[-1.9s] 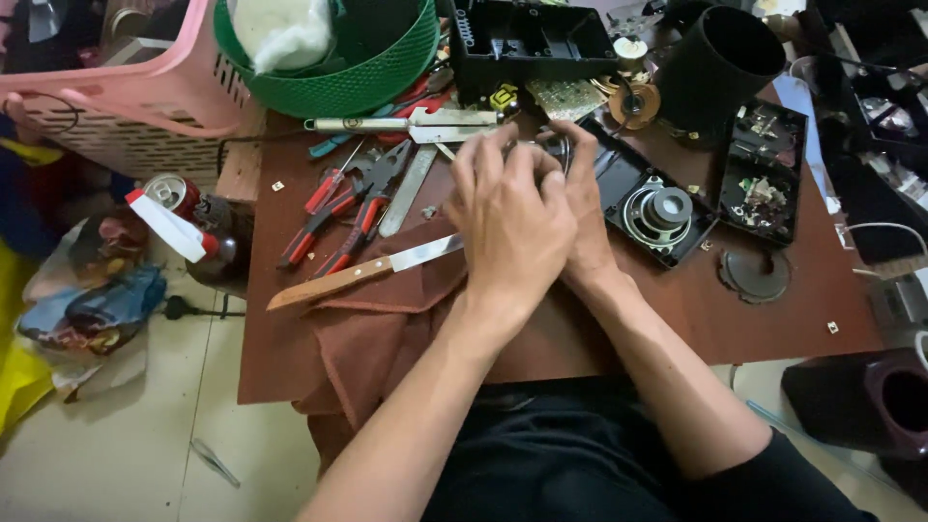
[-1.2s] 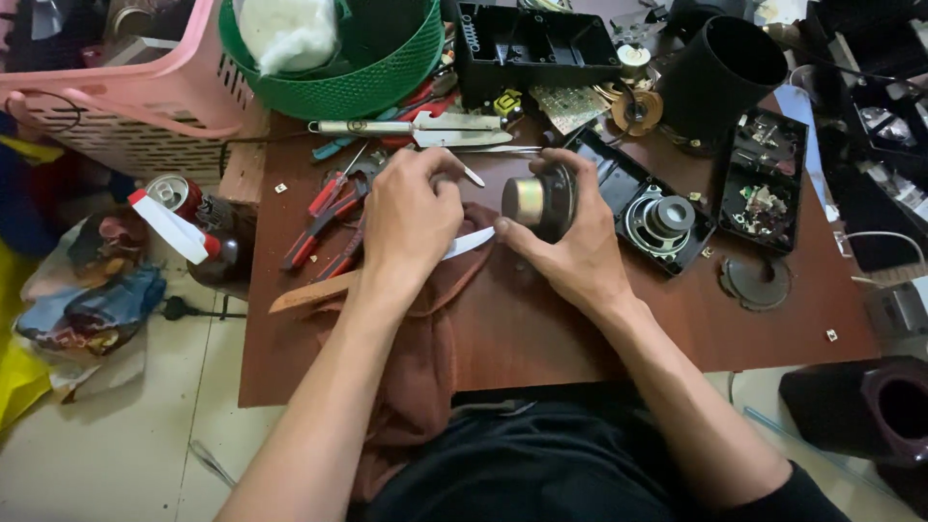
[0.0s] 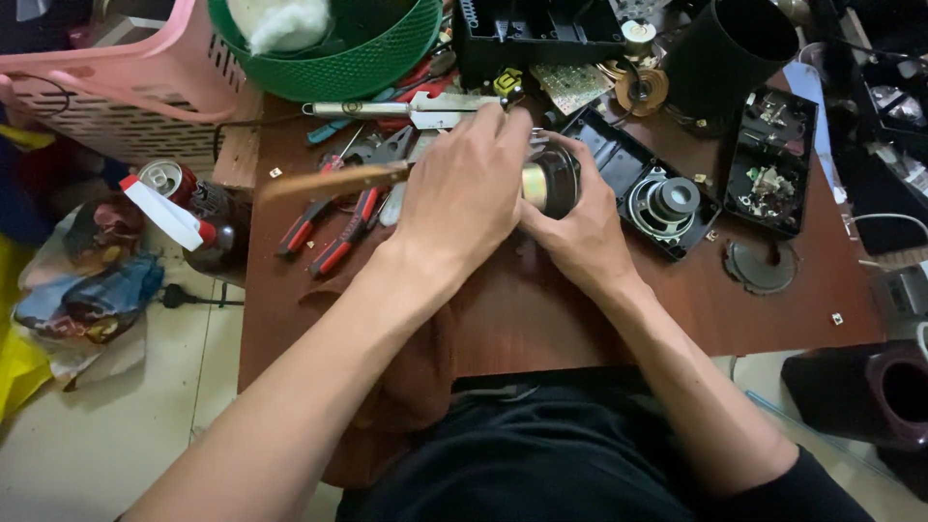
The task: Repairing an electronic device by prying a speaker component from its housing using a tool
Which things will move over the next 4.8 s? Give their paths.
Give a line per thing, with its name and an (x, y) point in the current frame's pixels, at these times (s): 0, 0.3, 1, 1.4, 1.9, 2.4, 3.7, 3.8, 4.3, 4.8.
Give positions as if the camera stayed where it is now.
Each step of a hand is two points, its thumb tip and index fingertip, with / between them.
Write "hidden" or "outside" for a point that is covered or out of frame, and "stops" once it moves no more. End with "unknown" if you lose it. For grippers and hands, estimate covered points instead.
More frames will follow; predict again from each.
knife with wooden handle: (389, 174) (388, 112) (400, 110) (409, 93) (395, 113) (399, 112) (396, 120) (388, 134) (411, 95) (390, 125)
left hand: (493, 164)/(511, 145) (516, 157)/(532, 151) (544, 153)/(541, 162) (532, 157)/(534, 168) (550, 150)/(534, 159) (533, 153)/(538, 163) (530, 170)/(541, 161) (534, 161)/(536, 157) (547, 144)/(549, 165) (534, 155)/(537, 164)

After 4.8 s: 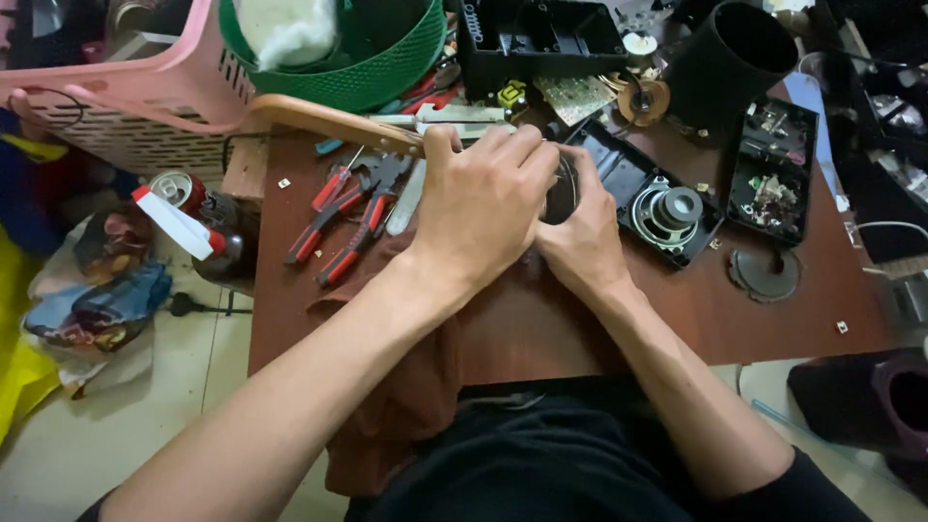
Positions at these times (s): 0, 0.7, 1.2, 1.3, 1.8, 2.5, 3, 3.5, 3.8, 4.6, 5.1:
knife with wooden handle: (397, 139) (415, 127) (418, 125) (405, 140) (390, 155) (394, 159) (407, 128) (410, 130) (403, 157) (413, 124) (416, 125)
left hand: (537, 165)/(540, 174) (557, 154)/(557, 173) (551, 169)/(563, 181) (531, 172)/(551, 161) (527, 160)/(528, 148) (529, 164)/(533, 151) (538, 162)/(550, 155) (537, 167)/(553, 155) (524, 154)/(537, 137) (542, 160)/(554, 146) (541, 158)/(559, 152)
right hand: (522, 211)/(544, 153) (515, 209)/(537, 169) (521, 203)/(539, 131) (519, 209)/(549, 126) (531, 198)/(553, 194) (533, 187)/(560, 192) (517, 199)/(559, 194) (529, 192)/(560, 198) (537, 191)/(556, 191) (527, 192)/(559, 194) (529, 193)/(562, 194)

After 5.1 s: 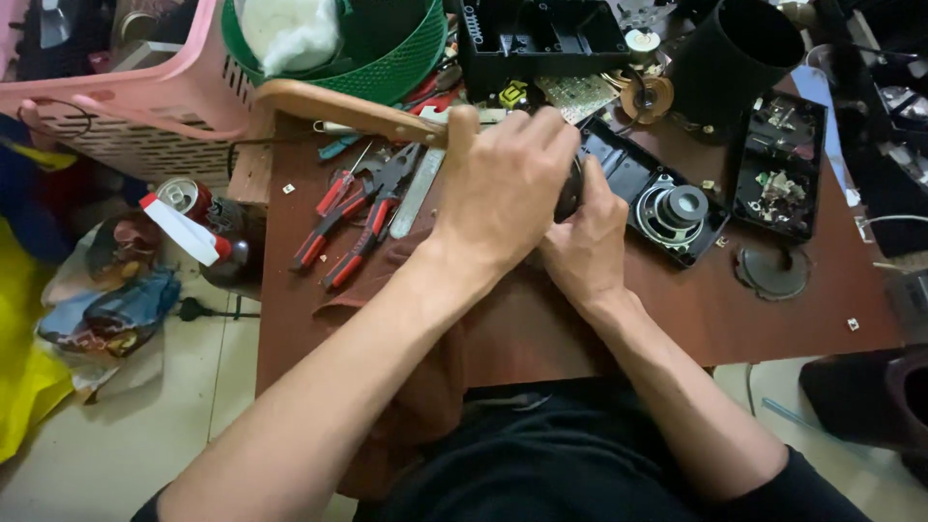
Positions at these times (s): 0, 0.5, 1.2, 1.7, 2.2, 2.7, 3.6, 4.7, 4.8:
knife with wooden handle: (418, 129) (418, 130) (337, 225) (323, 254) (270, 210) (289, 210) (387, 129) (416, 105) (406, 117)
black speaker driver with brass-colored magnet: (570, 190) (571, 186) (547, 180) (505, 205) (506, 206) (506, 206) (558, 191) stops
reddish-brown cloth: (426, 371) (426, 371) (426, 371) (414, 362) (403, 361) (405, 361) (417, 364) stops
left hand: (543, 160)/(562, 153) (545, 149)/(560, 157) (463, 195)/(467, 201) (433, 231)/(424, 231) (417, 226)/(414, 215) (417, 224)/(427, 222) (503, 147)/(519, 150) (554, 164)/(548, 178) (545, 151)/(541, 169)
right hand: (533, 195)/(565, 195) (534, 196)/(579, 199) (520, 185)/(563, 183) (476, 233)/(524, 200) (484, 233)/(525, 201) (480, 231)/(523, 202) (522, 205)/(566, 211) (518, 201)/(562, 204) (520, 200)/(571, 208)

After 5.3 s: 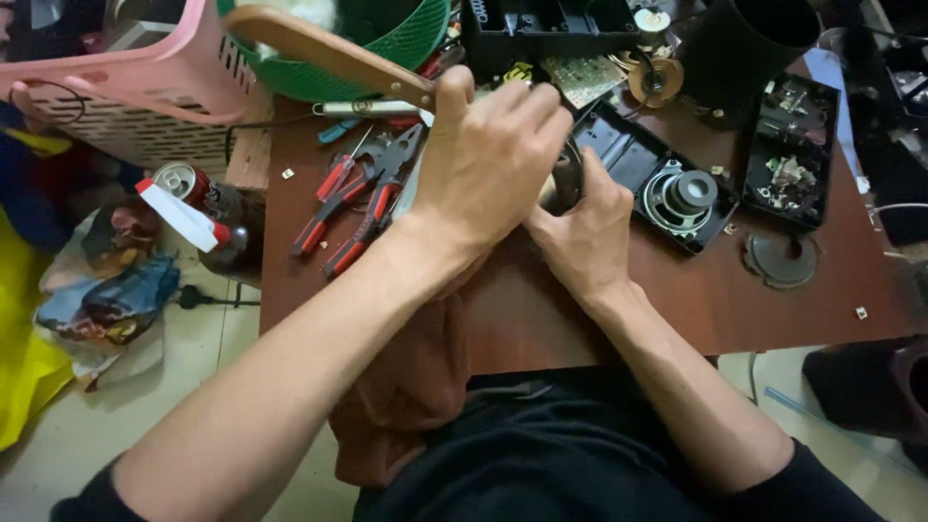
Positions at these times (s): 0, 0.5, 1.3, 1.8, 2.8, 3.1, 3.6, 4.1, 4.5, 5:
knife with wooden handle: (410, 88) (408, 86) (381, 91) (360, 116) (384, 124) (388, 122) (401, 93) (413, 101) (398, 130) (402, 163)
black speaker driver with brass-colored magnet: (563, 183) (556, 184) (546, 186) (523, 182) (561, 160) (557, 163) (556, 169) (570, 163) (574, 171) (580, 187)
left hand: (537, 132)/(547, 144) (539, 120)/(535, 153) (507, 135)/(510, 152) (488, 133)/(496, 133) (522, 128)/(519, 132) (510, 139)/(516, 133) (525, 146)/(531, 139) (547, 130)/(557, 134) (545, 136)/(540, 127) (540, 148)/(542, 158)
right hand: (526, 189)/(574, 197) (513, 190)/(570, 197) (520, 194)/(565, 201) (489, 187)/(539, 194) (528, 177)/(538, 165) (522, 175)/(543, 179) (525, 177)/(557, 188) (533, 163)/(560, 176) (514, 181)/(544, 167) (537, 203)/(564, 186)

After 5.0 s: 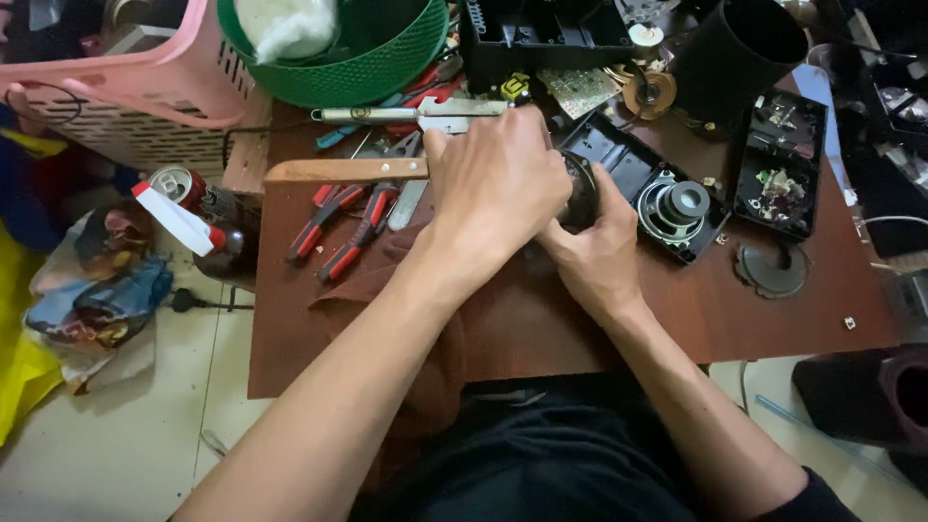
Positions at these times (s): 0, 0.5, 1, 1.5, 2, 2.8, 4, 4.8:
knife with wooden handle: (403, 168) (404, 166) (410, 154) (412, 145) (395, 197) (346, 217) (301, 229) (385, 119)
black speaker driver with brass-colored magnet: (579, 194) (579, 190) (583, 187) (580, 184) (570, 178) (511, 205) (512, 205) (560, 193)
reddish-brown cloth: (436, 370) (436, 370) (436, 370) (436, 370) (436, 370) (427, 363) (409, 358) (431, 376)
left hand: (540, 156)/(541, 165) (539, 153)/(535, 157) (547, 155)/(551, 149) (541, 155)/(556, 143) (534, 152)/(529, 148) (457, 214)/(462, 218) (428, 222)/(437, 226) (522, 142)/(523, 148)
right hand: (536, 210)/(563, 193) (536, 200)/(569, 197) (543, 200)/(568, 186) (535, 200)/(564, 190) (537, 184)/(569, 175) (480, 226)/(516, 174) (483, 230)/(518, 171) (523, 203)/(560, 182)

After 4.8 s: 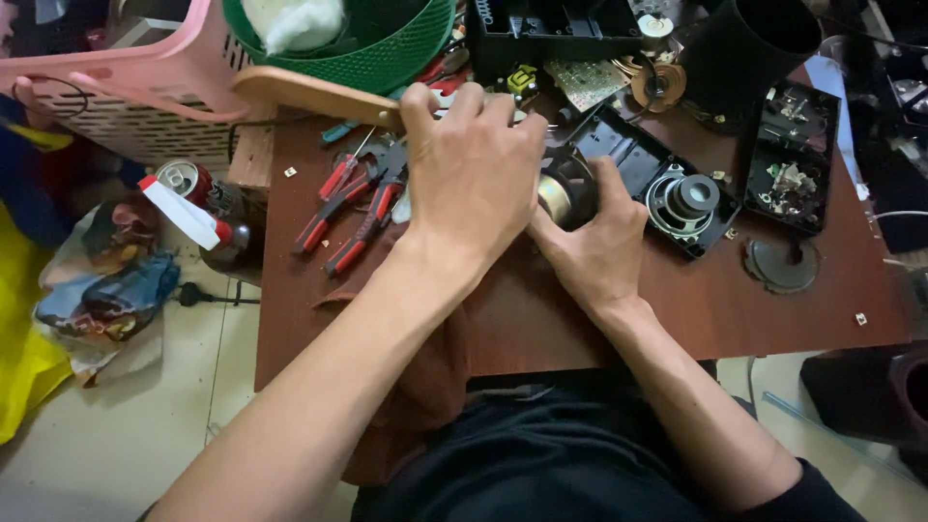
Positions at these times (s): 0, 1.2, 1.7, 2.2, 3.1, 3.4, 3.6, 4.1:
knife with wooden handle: (389, 115) (396, 123) (413, 109) (409, 116) (396, 125) (404, 127) (398, 126) (384, 172)
black speaker driver with brass-colored magnet: (564, 188) (571, 189) (584, 190) (574, 190) (556, 177) (556, 178) (557, 179) (569, 188)
left hand: (526, 137)/(527, 144) (555, 143)/(536, 157) (545, 155)/(535, 177) (540, 154)/(543, 151) (531, 141)/(533, 152) (541, 153)/(539, 150) (528, 137)/(532, 154) (508, 153)/(521, 174)
right hand: (527, 199)/(565, 178) (534, 195)/(579, 203) (546, 197)/(590, 212) (532, 196)/(581, 214) (530, 177)/(556, 192) (532, 181)/(562, 188) (531, 181)/(560, 193) (535, 197)/(588, 215)

